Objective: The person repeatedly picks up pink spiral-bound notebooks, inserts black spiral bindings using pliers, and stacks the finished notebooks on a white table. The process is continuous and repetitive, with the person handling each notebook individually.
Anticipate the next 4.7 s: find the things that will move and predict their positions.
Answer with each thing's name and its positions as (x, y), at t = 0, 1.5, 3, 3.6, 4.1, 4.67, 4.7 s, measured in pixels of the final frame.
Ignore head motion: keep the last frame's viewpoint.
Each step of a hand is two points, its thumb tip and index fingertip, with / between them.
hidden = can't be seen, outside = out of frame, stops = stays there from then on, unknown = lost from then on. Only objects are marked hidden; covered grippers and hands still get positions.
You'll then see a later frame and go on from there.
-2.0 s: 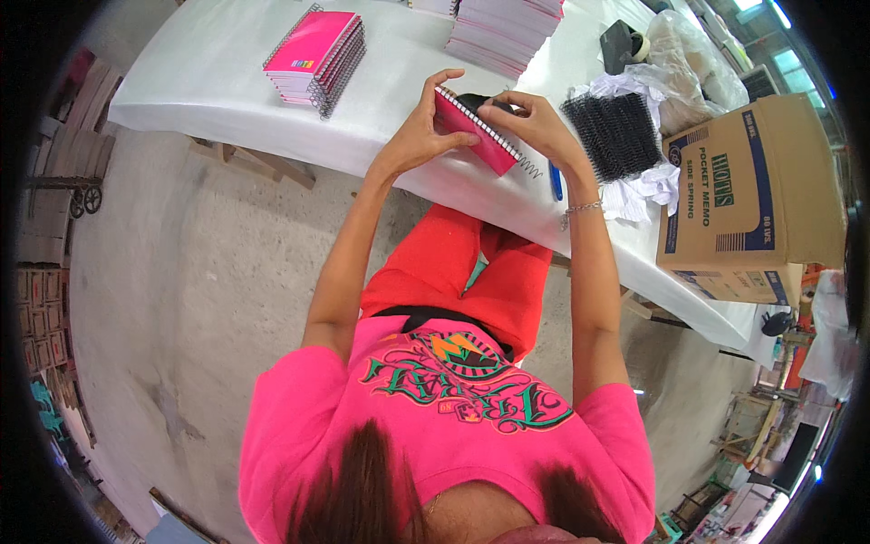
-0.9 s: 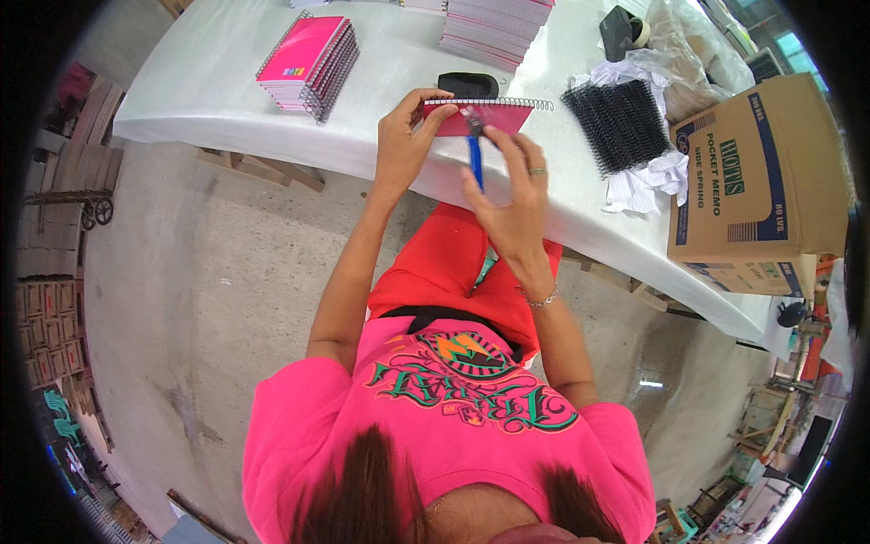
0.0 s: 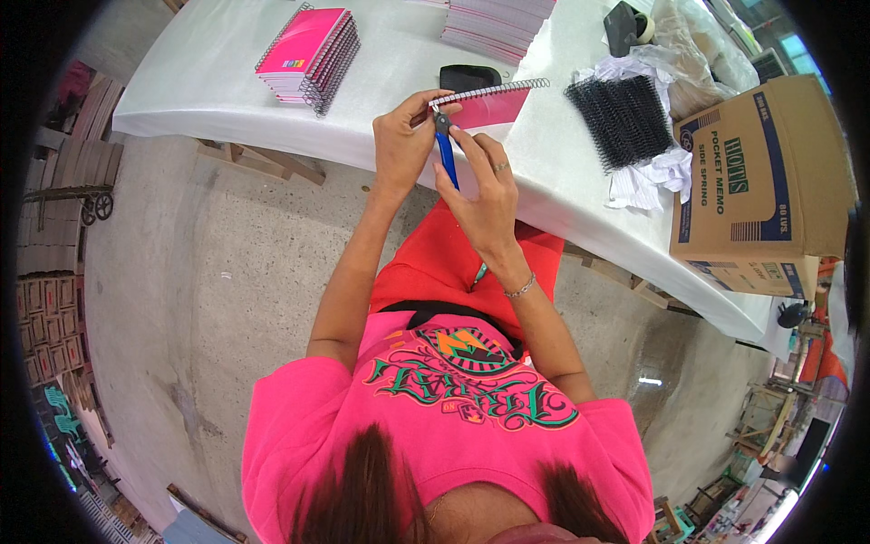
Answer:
pink spiral notebook: (484, 109) (280, 27) (301, 35) stops
pink notebook: hidden hidden outside outside outside (516, 127) (517, 126)
blue-handled pliers: (447, 146) (552, 127) (622, 136) stops
left hand: (438, 108)/(447, 91) outside outside outside outside (515, 121)/(533, 102) (512, 118)/(529, 100)
right hand: (442, 168)/(457, 130) (538, 136)/(549, 115) outside outside outside (513, 135)/(519, 114) (515, 135)/(520, 117)

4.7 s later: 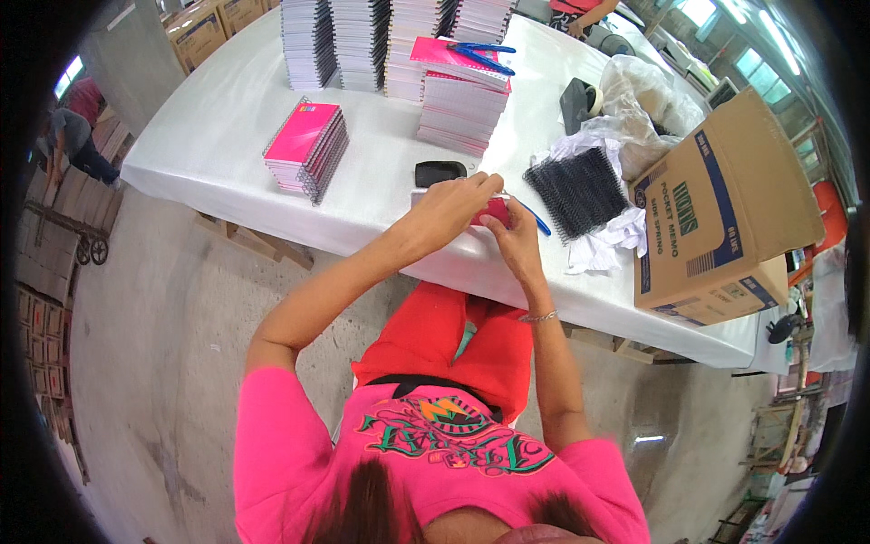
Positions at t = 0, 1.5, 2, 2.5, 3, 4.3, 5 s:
black spiral binding coil: hidden hidden hidden hidden hidden (613, 207) (536, 214)
left hand: (476, 206)/(489, 188) (448, 217)/(474, 193) (498, 226)/(471, 194) (508, 222)/(475, 200) (506, 218)/(479, 199) stops
right hand: (480, 220)/(485, 203) (510, 214)/(554, 176) (581, 151)/(643, 112) (590, 214)/(601, 204) (590, 216)/(599, 209) (618, 192)/(612, 182) (520, 212)/(520, 200)

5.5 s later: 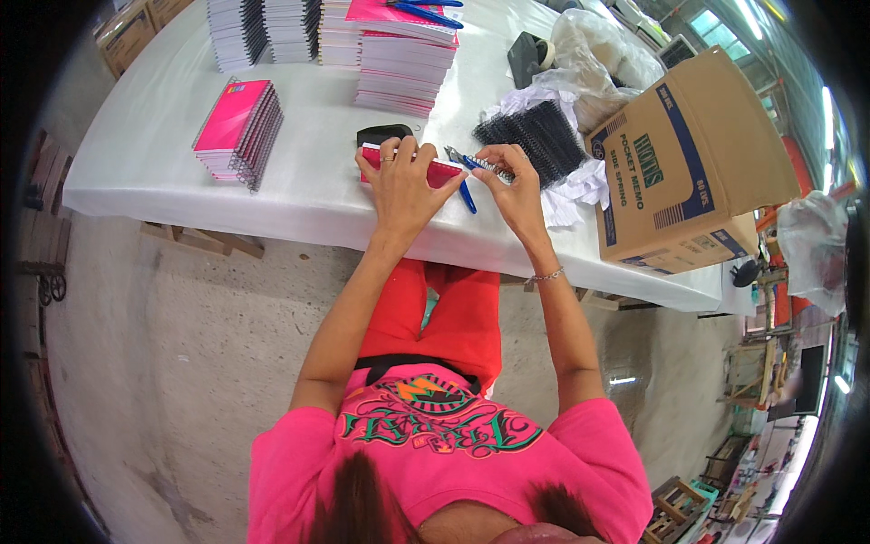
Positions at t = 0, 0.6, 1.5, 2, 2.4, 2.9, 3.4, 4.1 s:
pink notebook: (419, 170) (420, 169) (415, 170) (387, 186) (330, 174) (359, 160) (362, 159) (375, 160)
black curved rubber pad: (383, 135) (383, 135) (383, 135) (383, 135) (384, 144) (425, 131) (418, 144) (422, 148)
black spiral binding coil: (495, 171) (494, 174) (483, 172) (463, 198) (426, 191) (429, 184) (430, 181) (431, 178)
left hand: (461, 179)/(429, 158) (463, 181)/(430, 160) (446, 175)/(429, 157) (387, 181)/(360, 159) (330, 170)/(301, 151) (372, 169)/(336, 128) (377, 169)/(344, 126) (387, 170)/(346, 113)
right hand: (477, 173)/(480, 158) (474, 174)/(474, 160) (462, 166)/(467, 164) (429, 159)/(426, 151) (385, 180)/(390, 142) (462, 131)/(434, 131) (421, 158)/(425, 153) (432, 150)/(436, 144)

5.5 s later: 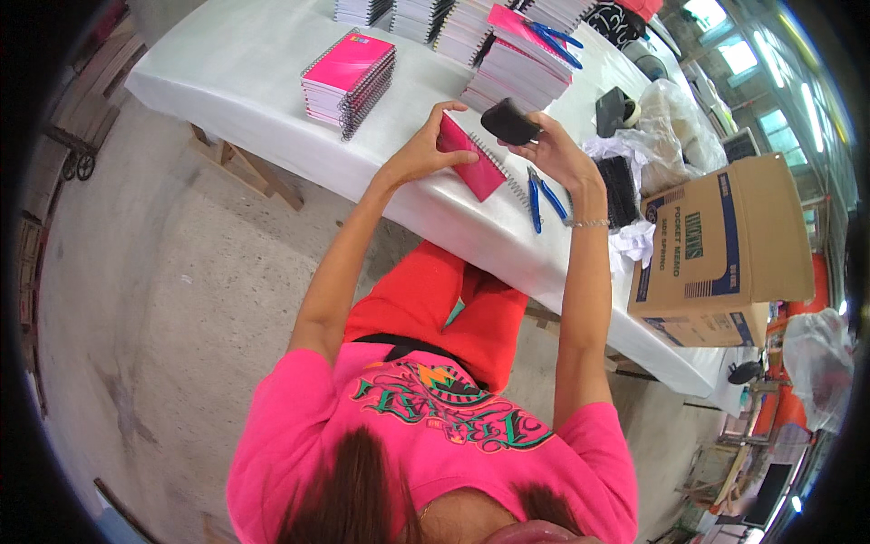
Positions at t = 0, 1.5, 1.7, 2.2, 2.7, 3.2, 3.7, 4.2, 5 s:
black curved rubber pad: (510, 122) (498, 137) (491, 130) hidden hidden hidden (503, 140) (508, 139) (488, 141)
black spiral binding coil: (500, 166) (507, 162) (506, 165) (514, 148) (512, 148) (512, 152) (517, 162) (521, 173) (494, 160)
left hand: (477, 158)/(464, 107) (463, 136)/(462, 124) (458, 135)/(457, 124) stops
right hand: (516, 120)/(508, 131) (506, 121)/(490, 132) (504, 112)/(488, 125) (468, 139)/(477, 127) (469, 137)/(472, 131) (473, 138)/(477, 129) (503, 131)/(503, 120) (507, 150)/(509, 132) (495, 142)/(495, 147)

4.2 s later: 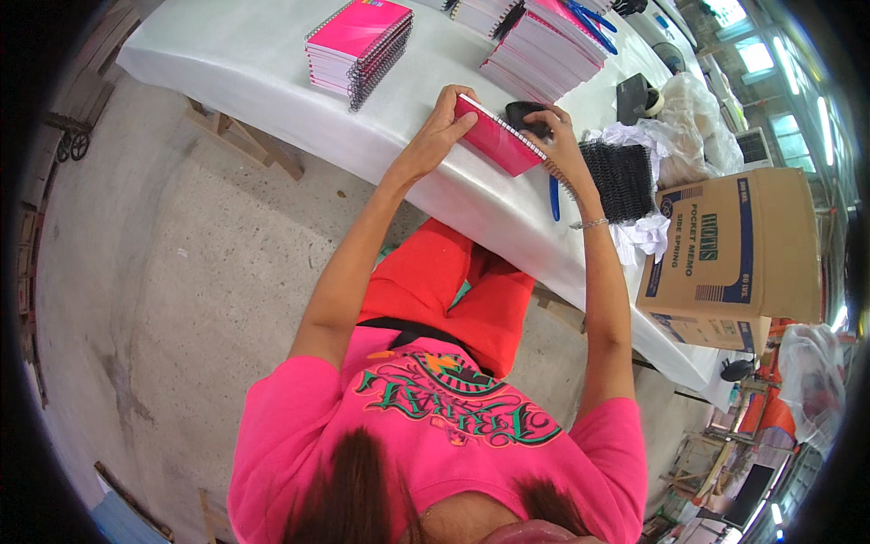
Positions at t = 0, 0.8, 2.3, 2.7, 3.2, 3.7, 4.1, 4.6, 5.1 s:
pink notebook: (498, 137) (498, 144) (499, 139) (501, 146) (513, 146) (512, 143) (515, 142) (373, 6) (365, 20)
blue-handled pliers: (557, 190) (557, 190) (572, 176) (551, 162) (486, 171) (479, 172) (501, 192) (568, 182) (568, 181)
black curved rubber pad: (529, 118) (510, 121) (521, 123) stops
black spiral binding coil: (541, 156) (515, 142) (509, 120) (513, 135) (518, 133) (516, 128) (519, 126) outside (339, 4)
left hand: (476, 116)/(474, 100) (476, 117)/(477, 102) (474, 116)/(469, 113) (478, 123)/(466, 122) (471, 135)/(480, 119) (461, 136)/(477, 119) (468, 134)/(478, 114) outside (319, 20)/(308, 27)
right hand: (527, 131)/(529, 111) (517, 123)/(516, 127) (552, 186)/(578, 169) (518, 179)/(550, 151) (463, 189)/(491, 154) (461, 189)/(483, 158) (501, 181)/(487, 172) (551, 184)/(565, 166) (552, 184)/(566, 167)

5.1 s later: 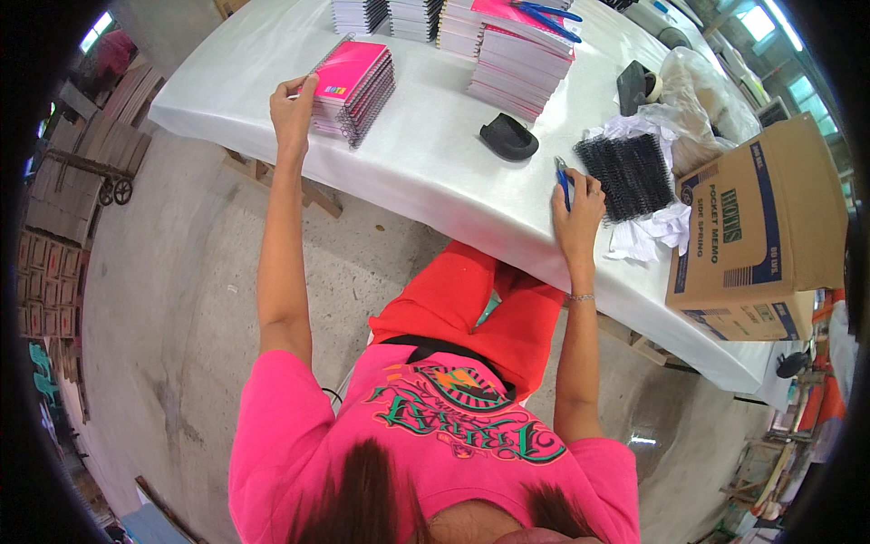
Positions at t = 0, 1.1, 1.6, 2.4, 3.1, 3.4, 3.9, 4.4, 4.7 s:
pink unbound notebook: (523, 15) (514, 7) (509, 3) outside (533, 163) (519, 173) (506, 166) (504, 170) (496, 167)
blue-handled pliers: (565, 182) (584, 186) stops
blue-handled pliers: (548, 16) (565, 7) (565, 3) (548, 14) (542, 20) stops
left hand: (314, 74)/(308, 80) (502, 10)/(486, 18) (496, 5)/(480, 14) outside (510, 154)/(524, 132) (478, 154)/(489, 139) (519, 182)/(517, 156) (539, 190)/(514, 162) (534, 185)/(511, 160)
right hand: (559, 190)/(570, 170) (574, 27)/(579, 23) (578, 27)/(584, 23) (560, 28)/(567, 20) (540, 171)/(548, 157) (521, 184)/(538, 171) (517, 189)/(523, 162) (627, 193)/(637, 190) (630, 193)/(636, 192)

